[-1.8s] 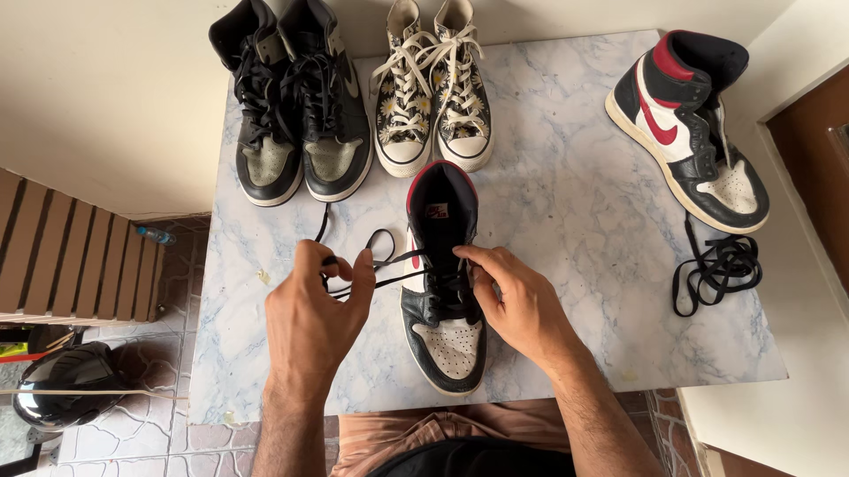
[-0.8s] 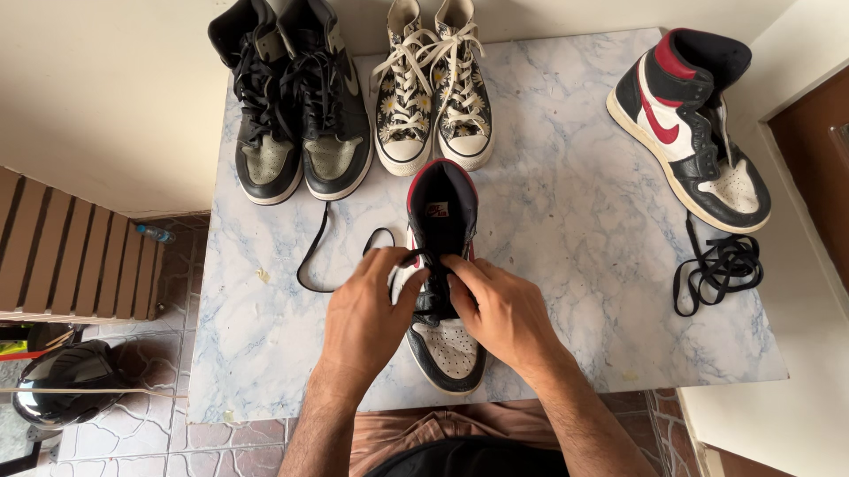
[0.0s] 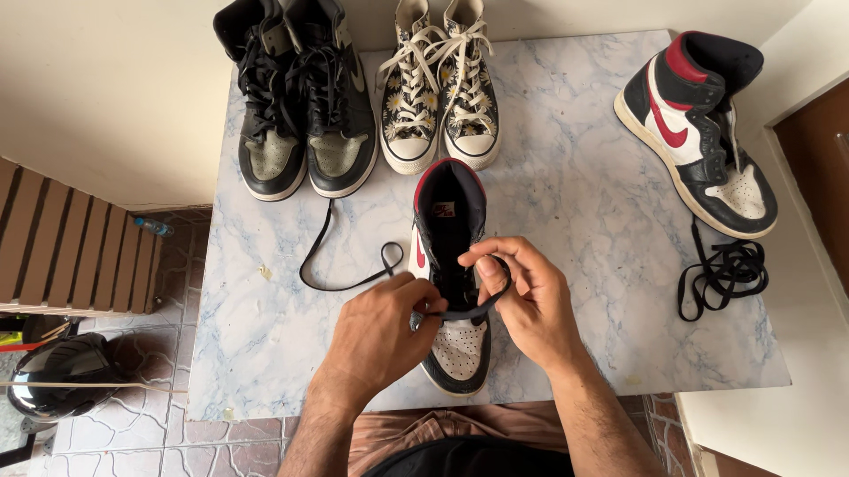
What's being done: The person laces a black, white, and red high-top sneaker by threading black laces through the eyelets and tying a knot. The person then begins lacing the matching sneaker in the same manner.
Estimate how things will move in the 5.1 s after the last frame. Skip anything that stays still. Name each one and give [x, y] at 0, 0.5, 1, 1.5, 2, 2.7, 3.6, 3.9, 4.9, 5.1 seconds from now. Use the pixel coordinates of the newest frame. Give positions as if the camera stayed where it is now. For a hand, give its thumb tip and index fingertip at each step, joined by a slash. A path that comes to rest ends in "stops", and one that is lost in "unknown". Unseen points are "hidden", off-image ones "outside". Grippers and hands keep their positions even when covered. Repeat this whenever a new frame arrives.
black shoelace: [446, 299] [439, 295] [430, 279] [432, 282] [421, 294] [426, 288] [429, 282] [434, 284] [454, 266] [458, 266]
left hand: [433, 313]/[432, 306] [411, 262]/[385, 232] [413, 279]/[396, 233] [400, 292]/[404, 242] [371, 260]/[344, 223] [412, 260]/[417, 242] [419, 252]/[415, 220] [403, 278]/[438, 223] [436, 266]/[429, 235] [440, 265]/[433, 234]
right hand: [486, 267]/[475, 255] [487, 291]/[453, 246] [435, 278]/[441, 248] [436, 309]/[426, 288] [442, 332]/[436, 319] [436, 272]/[441, 239] [447, 261]/[441, 241] [442, 257]/[447, 246] [544, 249]/[524, 247] [561, 244]/[543, 239]

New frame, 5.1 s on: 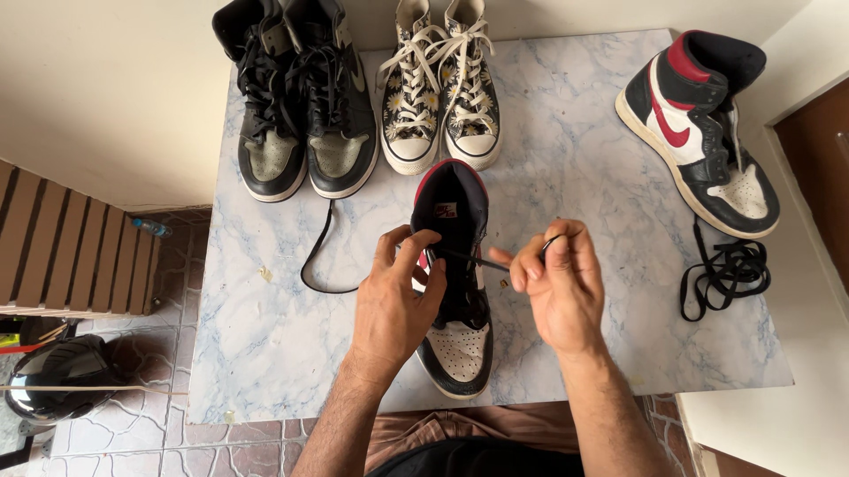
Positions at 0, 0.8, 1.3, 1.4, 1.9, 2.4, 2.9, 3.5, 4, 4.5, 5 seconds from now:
left hand: [440, 265]/[433, 233] [437, 282]/[404, 226] [431, 268]/[417, 235] [438, 274]/[414, 235] [431, 259]/[414, 222] [430, 259]/[408, 220] [451, 277]/[433, 217] [449, 264]/[421, 220] [430, 243]/[423, 204] [417, 241]/[422, 197] [401, 262]/[399, 238]
right hand: [561, 243]/[543, 238] [476, 276]/[478, 257] [493, 251]/[486, 257] [507, 242]/[495, 251] [607, 232]/[582, 228] [508, 264]/[505, 261] [482, 270]/[485, 258] [496, 271]/[482, 251] [478, 284]/[486, 243] [487, 274]/[471, 237] [480, 287]/[487, 278]

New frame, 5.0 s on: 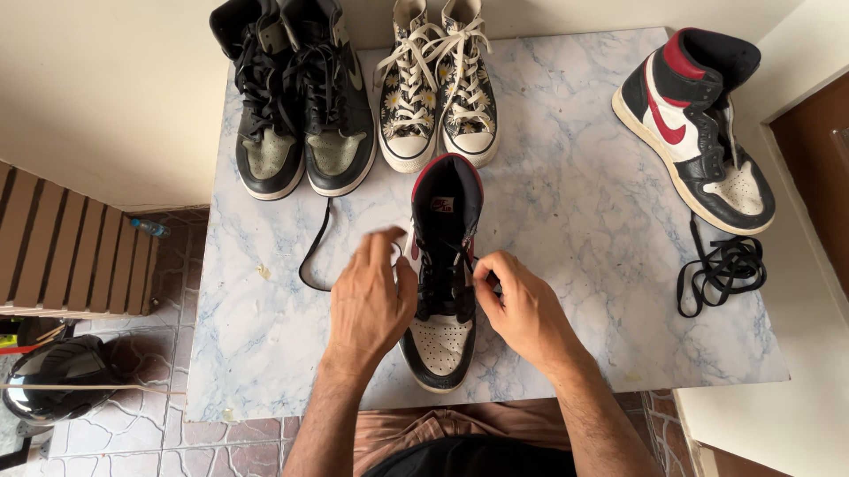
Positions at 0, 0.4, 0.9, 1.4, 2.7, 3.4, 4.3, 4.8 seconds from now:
black shoelace: [446, 269] [440, 276] [417, 286] [421, 275] [437, 272] [444, 268] [472, 272] [478, 270]
left hand: [399, 260]/[397, 237] [404, 275]/[410, 256] [422, 286]/[412, 272] [334, 243]/[341, 225] [304, 314]/[323, 323] [429, 285]/[438, 272] [456, 259]/[455, 227] [468, 260]/[459, 236]
right hand: [478, 285]/[485, 276] [440, 311]/[439, 305] [432, 285]/[407, 267] [417, 339]/[405, 317] [518, 245]/[515, 238] [456, 325]/[449, 323] [496, 266]/[492, 244] [495, 252]/[491, 243]

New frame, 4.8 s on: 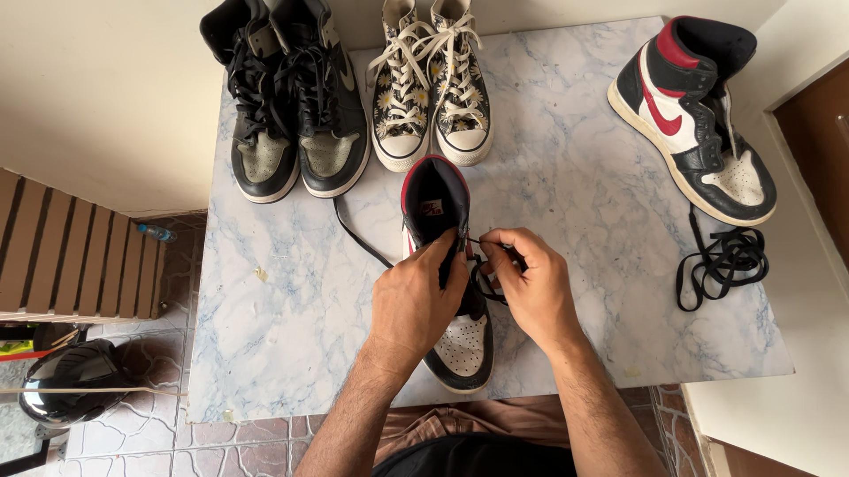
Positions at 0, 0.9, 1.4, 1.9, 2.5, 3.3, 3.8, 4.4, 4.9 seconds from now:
black, white and red high-top sneaker: [444, 273] [444, 274] [442, 274] [441, 274] [432, 280] stops
black shoelace: [474, 268] [467, 268] [457, 268] [453, 268] [433, 273] [414, 271] [415, 275] [412, 276] [423, 279]
left hand: [462, 257]/[453, 234] [452, 251]/[452, 233] [437, 265]/[438, 236] [430, 259]/[430, 239] [409, 243]/[415, 247] [374, 266]/[371, 282] [404, 281]/[388, 276] [373, 267]/[362, 272] [405, 263]/[391, 245]
right hand: [490, 249]/[485, 241] [477, 244]/[473, 232] [458, 255]/[462, 230] [460, 251]/[463, 232] [449, 273]/[456, 245] [433, 291]/[456, 244] [435, 290]/[458, 248] [434, 290]/[455, 253] [442, 285]/[465, 239]

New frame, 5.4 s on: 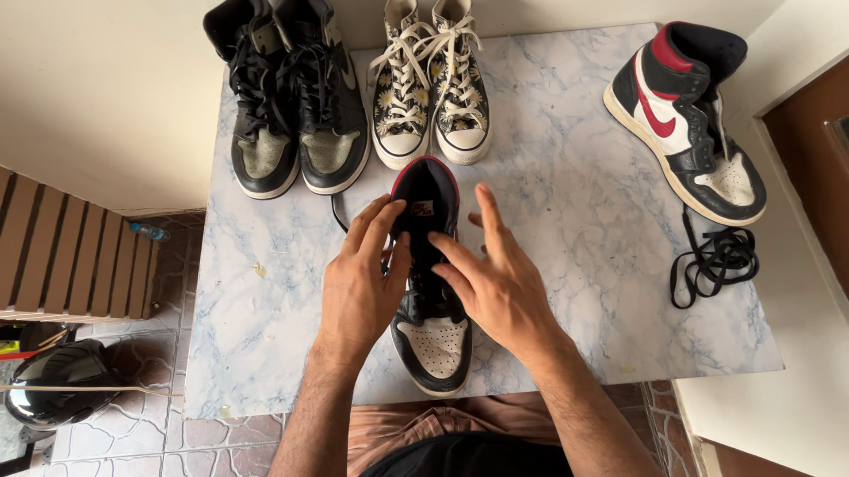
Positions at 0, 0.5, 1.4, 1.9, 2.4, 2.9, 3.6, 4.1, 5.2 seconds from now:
black shoelace: [423, 276] [419, 273] [424, 244] [427, 265] [411, 274] stops
left hand: [405, 236]/[399, 199] [414, 299]/[404, 282] [325, 261]/[328, 252] [312, 253]/[313, 242] [378, 251]/[382, 236] [403, 259]/[400, 249] [396, 253]/[399, 241] [401, 249]/[401, 230] [408, 257]/[407, 220]
right hand: [438, 274]/[440, 238] [435, 270]/[434, 257] [529, 225]/[496, 228] [518, 251]/[497, 265] [432, 262]/[431, 244] [416, 250]/[422, 224] [430, 241]/[432, 223] [426, 245]/[429, 224] [422, 247]/[425, 237]

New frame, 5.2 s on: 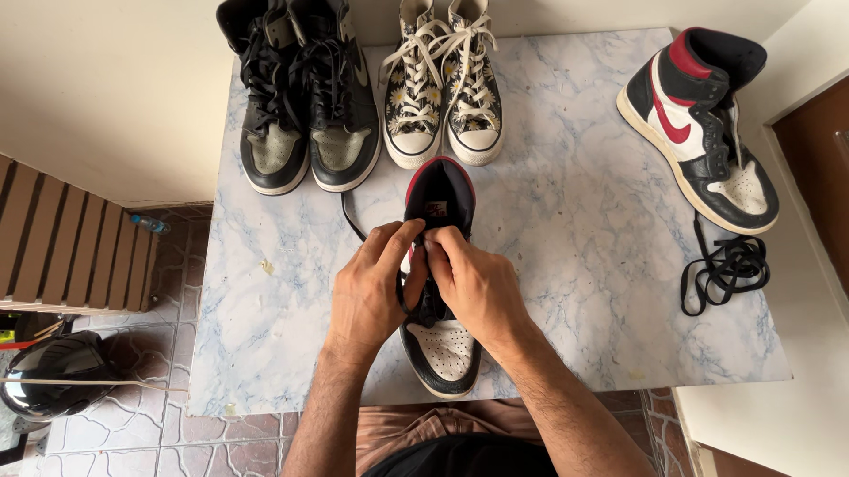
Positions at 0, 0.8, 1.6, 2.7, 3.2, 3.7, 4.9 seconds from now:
black shoelace: [423, 276] [452, 254] [455, 248] [422, 271] [416, 265] [435, 259] [442, 283]
left hand: [418, 258]/[418, 221] [413, 251]/[413, 222] [409, 253]/[409, 219] [351, 255]/[362, 246] [382, 265]/[322, 206] [352, 256]/[368, 274] [437, 295]/[438, 296]
right hand: [431, 248]/[434, 239] [635, 215]/[617, 217] [647, 230]/[634, 231] [432, 295]/[432, 282] [423, 302]/[430, 296] [513, 261]/[508, 252] [540, 267]/[537, 261]

